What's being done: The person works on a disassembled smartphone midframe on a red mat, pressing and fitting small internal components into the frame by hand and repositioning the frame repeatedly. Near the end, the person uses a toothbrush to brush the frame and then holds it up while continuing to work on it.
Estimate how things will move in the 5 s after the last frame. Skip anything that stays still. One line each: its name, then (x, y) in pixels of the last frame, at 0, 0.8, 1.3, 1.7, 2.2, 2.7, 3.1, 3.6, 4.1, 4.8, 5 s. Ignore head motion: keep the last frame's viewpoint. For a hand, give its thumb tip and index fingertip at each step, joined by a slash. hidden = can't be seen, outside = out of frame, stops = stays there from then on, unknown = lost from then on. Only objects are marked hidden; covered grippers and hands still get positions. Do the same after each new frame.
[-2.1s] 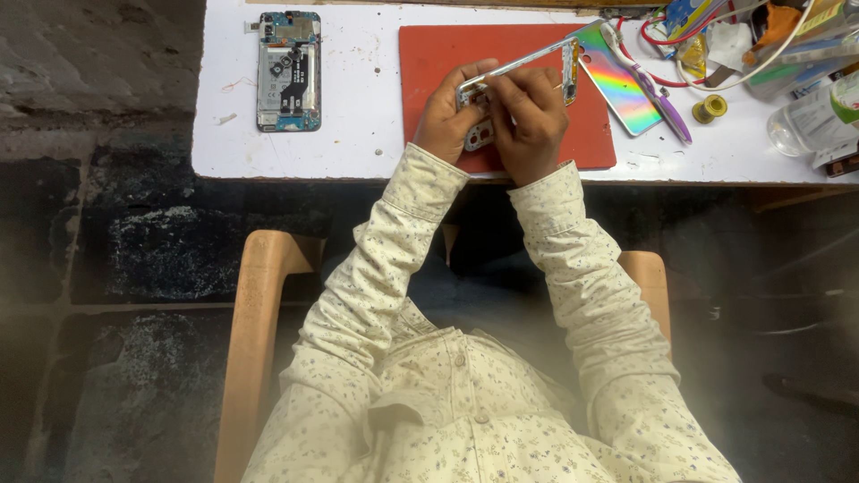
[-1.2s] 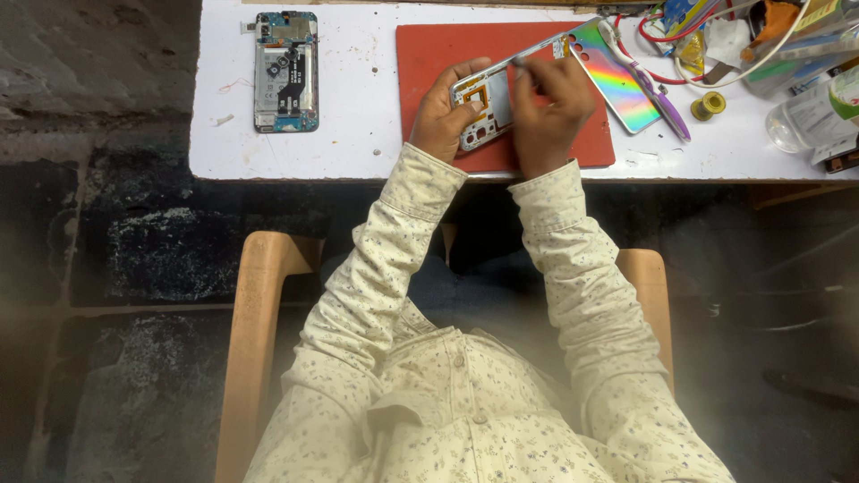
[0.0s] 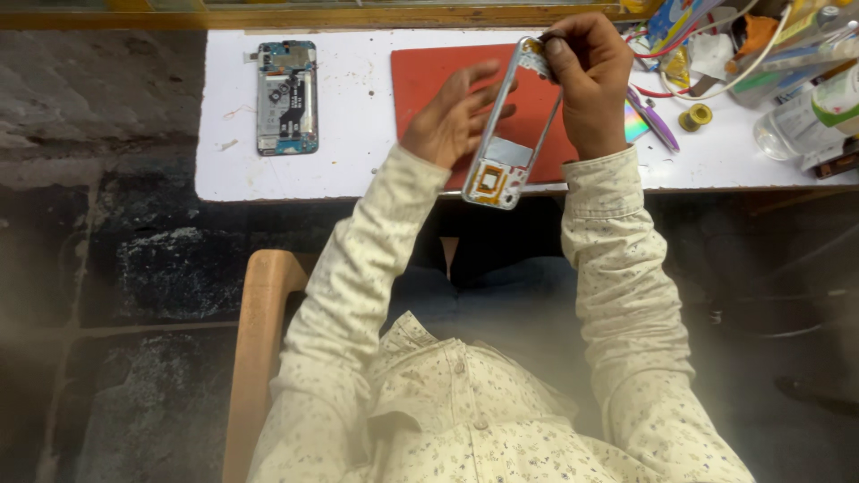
silver smartphone midframe: (515, 123) (538, 291) (471, 86) (464, 82) (462, 80) (464, 77) (465, 80) (461, 78) (458, 76) (459, 80) (462, 85)
purple and white toothbrush: (644, 110) (644, 110) (631, 92) (570, 80) (439, 90) (451, 91) (458, 143) (471, 199) (473, 203) (541, 173) (538, 174)
small razor blade: (573, 78) (587, 115) (539, 103) stops
left hand: (452, 85)/(490, 75) (498, 217)/(576, 219) (412, 31)/(477, 10) (402, 29)/(477, 8) (405, 34)/(477, 17) (406, 35)/(472, 13) (409, 34)/(467, 14) (407, 33)/(462, 13) (399, 34)/(456, 19) (393, 33)/(456, 12) (395, 33)/(462, 13)
right hand: (553, 39)/(555, 35) (594, 121)/(595, 120) (633, 110)/(651, 92) (569, 115)/(581, 88) (478, 128)/(470, 87) (476, 123)/(467, 92) (485, 183)/(473, 146) (494, 236)/(484, 198) (505, 233)/(497, 203) (546, 201)/(549, 172) (548, 196)/(548, 167)

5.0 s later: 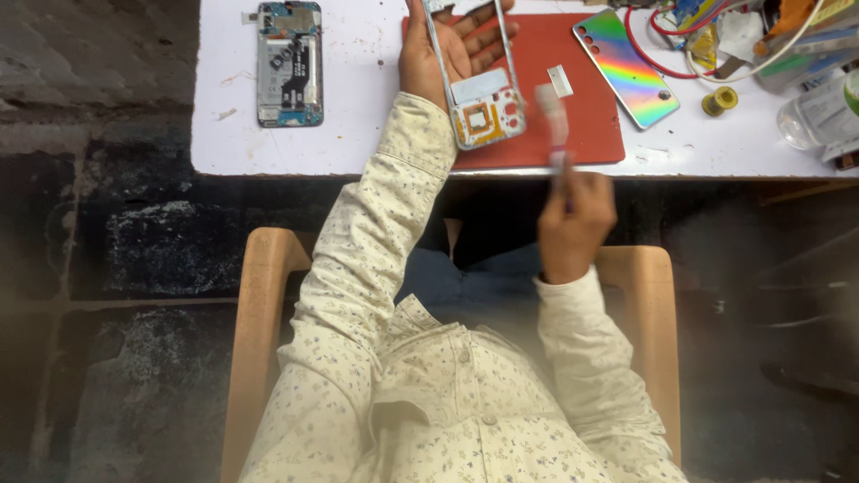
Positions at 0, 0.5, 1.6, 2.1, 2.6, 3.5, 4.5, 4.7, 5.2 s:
purple and white toothbrush: (558, 157) (534, 143) (480, 67) (477, 71) (519, 56) (482, 70) (528, 180) (537, 175) (653, 79)
left hand: outside outside (424, 7)/outside (427, 5)/outside (427, 4)/outside (432, 3)/outside (406, 5)/outside (407, 4)/outside (401, 8)/outside
right hand: (559, 180)/(561, 150) (540, 174)/(543, 142) (497, 115)/(493, 64) (508, 110)/(503, 59) (526, 101)/(525, 61) (497, 112)/(491, 71) (535, 209)/(533, 176) (547, 203)/(545, 173) (673, 91)/(687, 64)

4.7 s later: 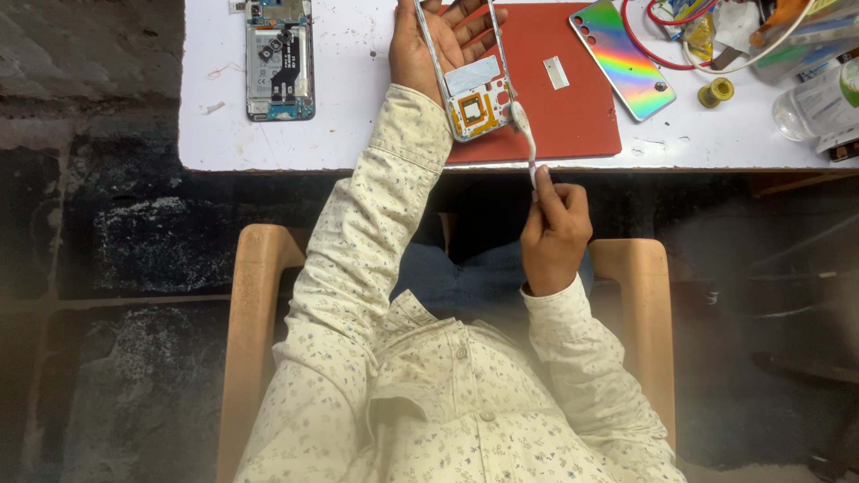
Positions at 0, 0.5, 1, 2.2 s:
silver smartphone midframe: (464, 48) (461, 49) (412, 62) (464, 77)
purple and white toothbrush: (533, 169) (649, 71) (676, 69) (676, 69)
left hand: outside outside (322, 22)/outside (397, 17)/outside
right hand: (543, 196)/(542, 166) (669, 83)/(683, 55) (544, 82)/(563, 73) (571, 56)/(567, 62)

